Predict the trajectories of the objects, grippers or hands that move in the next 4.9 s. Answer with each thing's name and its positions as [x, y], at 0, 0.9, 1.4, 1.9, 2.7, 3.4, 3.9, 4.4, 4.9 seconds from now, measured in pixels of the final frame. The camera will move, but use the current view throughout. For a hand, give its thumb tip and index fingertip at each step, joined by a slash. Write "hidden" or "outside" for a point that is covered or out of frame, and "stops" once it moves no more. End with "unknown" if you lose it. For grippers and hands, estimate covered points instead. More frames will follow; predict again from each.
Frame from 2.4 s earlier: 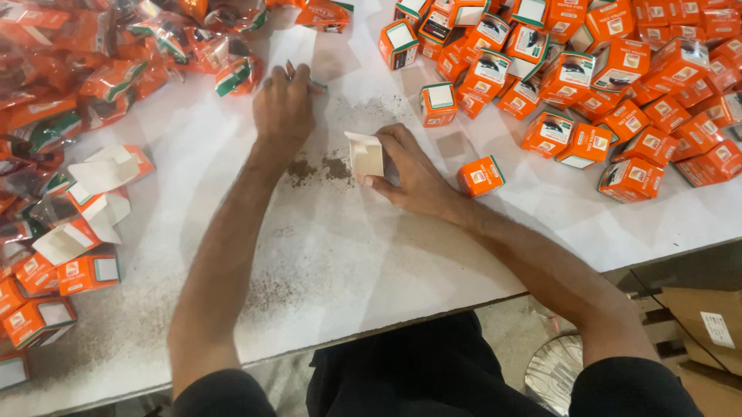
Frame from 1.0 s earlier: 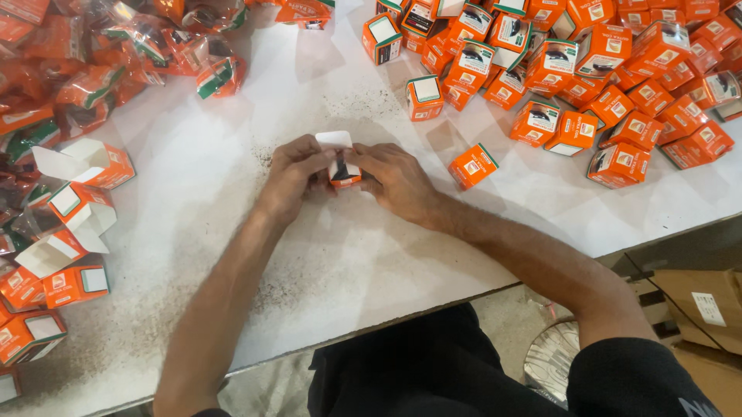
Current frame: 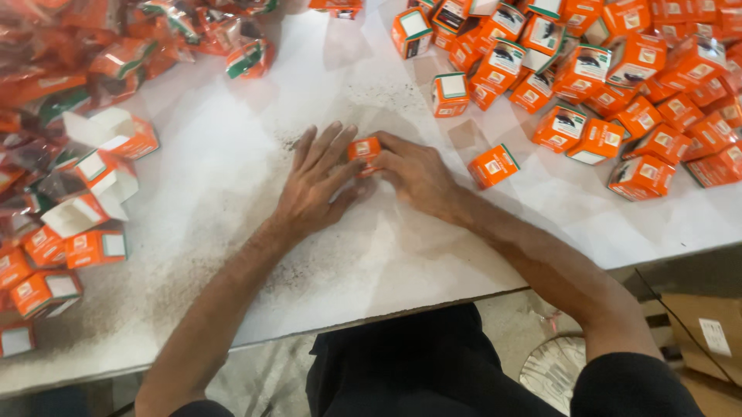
small orange carton: [122, 134] [364, 138] [364, 154] [365, 138] [361, 154] [360, 152] [366, 157] [361, 154] [593, 24]
small orange carton: hidden [134, 121] [134, 121] [134, 121] [134, 121] [134, 121] [134, 121] [134, 121] [271, 111]
orange and green plastic packet: [248, 58] [256, 62] [310, 140] [368, 154] [360, 163] [358, 160] hidden hidden hidden
left hand: [355, 182]/[351, 160] [267, 110]/[262, 65] [326, 161]/[319, 142] [356, 169]/[365, 156] [357, 150]/[360, 142] [338, 149]/[350, 150] [361, 181]/[361, 157] [354, 192]/[356, 162] [262, 125]/[240, 103]
right hand: [382, 175]/[373, 162] [374, 165]/[378, 122] [371, 184]/[373, 144] [373, 179]/[371, 140] [369, 181]/[374, 133] [376, 183]/[365, 147] [372, 176]/[383, 145] [380, 177]/[370, 160] [364, 175]/[377, 116]

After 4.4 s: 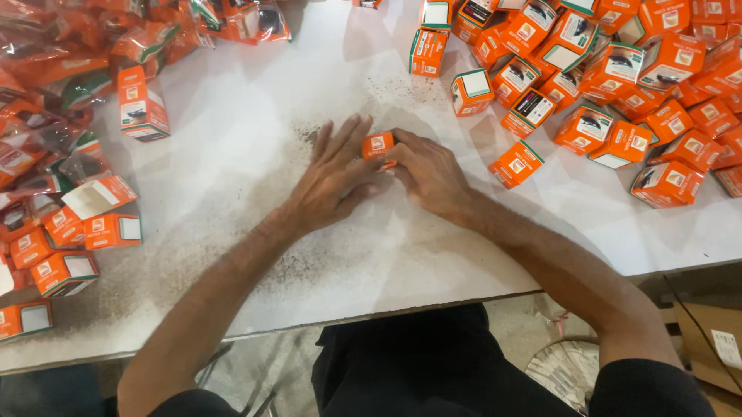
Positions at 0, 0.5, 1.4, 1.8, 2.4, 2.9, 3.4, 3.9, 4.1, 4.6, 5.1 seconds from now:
small orange carton: [378, 148] [630, 22] hidden hidden hidden hidden hidden hidden hidden hidden hidden
small orange carton: [141, 104] [291, 101] [387, 120] [389, 158] [386, 142] [378, 149] [377, 157] [382, 161] [385, 163] [561, 27] hidden
small orange carton: hidden hidden [305, 121] [305, 121] [305, 121] [305, 121] [305, 121] [305, 121] [305, 121] [311, 114] [388, 129]
orange and green plastic packet: [366, 3] [366, 3] [362, 30] [342, 72] [384, 155] [381, 153] [376, 165] hidden hidden hidden hidden
orange and green plastic packet: [255, 23] [255, 23] [255, 23] [255, 23] [255, 23] [255, 23] [255, 23] [255, 23] [255, 23] [255, 23] [279, 29]
left hand: [368, 186]/[372, 156] [280, 114]/[258, 92] [362, 22]/[351, 6] [347, 98]/[322, 62] [369, 179]/[378, 153] [377, 163]/[346, 118] [361, 148]/[368, 149] [377, 179]/[376, 163] [384, 182]/[375, 171] [329, 142]/[310, 98] [296, 35]/outside
right hand: [396, 172]/[387, 155] [379, 169]/[396, 110] [368, 175]/[404, 111] [383, 182]/[383, 154] [384, 187]/[386, 127] [385, 185]/[393, 130] [389, 185]/[377, 152] [387, 180]/[397, 149] [390, 182]/[392, 158] [413, 136]/[456, 76] [392, 160]/[394, 115]

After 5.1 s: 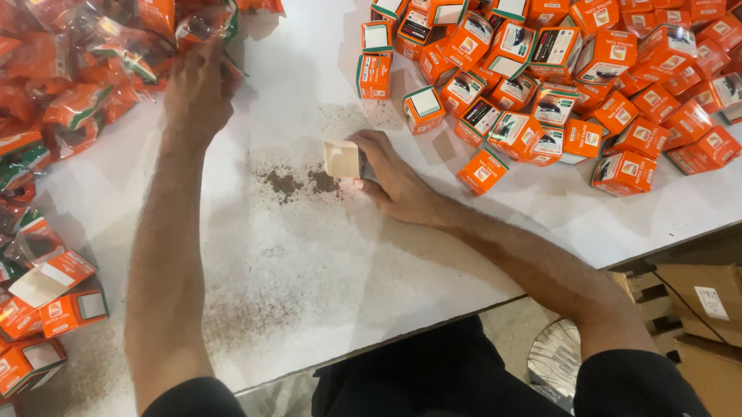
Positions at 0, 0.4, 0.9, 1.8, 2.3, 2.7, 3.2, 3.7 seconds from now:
small orange carton: [343, 160] [346, 172] [336, 175] [339, 180] [340, 180] [501, 9] stops
small orange carton: hidden hidden hidden hidden hidden hidden outside [342, 167]
orange and green plastic packet: [220, 70] [313, 184] [342, 178] hidden hidden hidden hidden hidden
left hand: [239, 72]/[222, 24] [313, 191]/[304, 183] [330, 175]/[328, 174] [335, 186]/[338, 166] [344, 205]/[339, 188] [177, 72]/[154, 45] outside [185, 42]/outside
right hand: [356, 184]/[350, 140] [357, 192]/[347, 153] [353, 197]/[344, 156] [356, 191]/[353, 163] [358, 195]/[344, 180] [366, 157]/[392, 102] [340, 205]/[340, 145] [349, 191]/[351, 132]

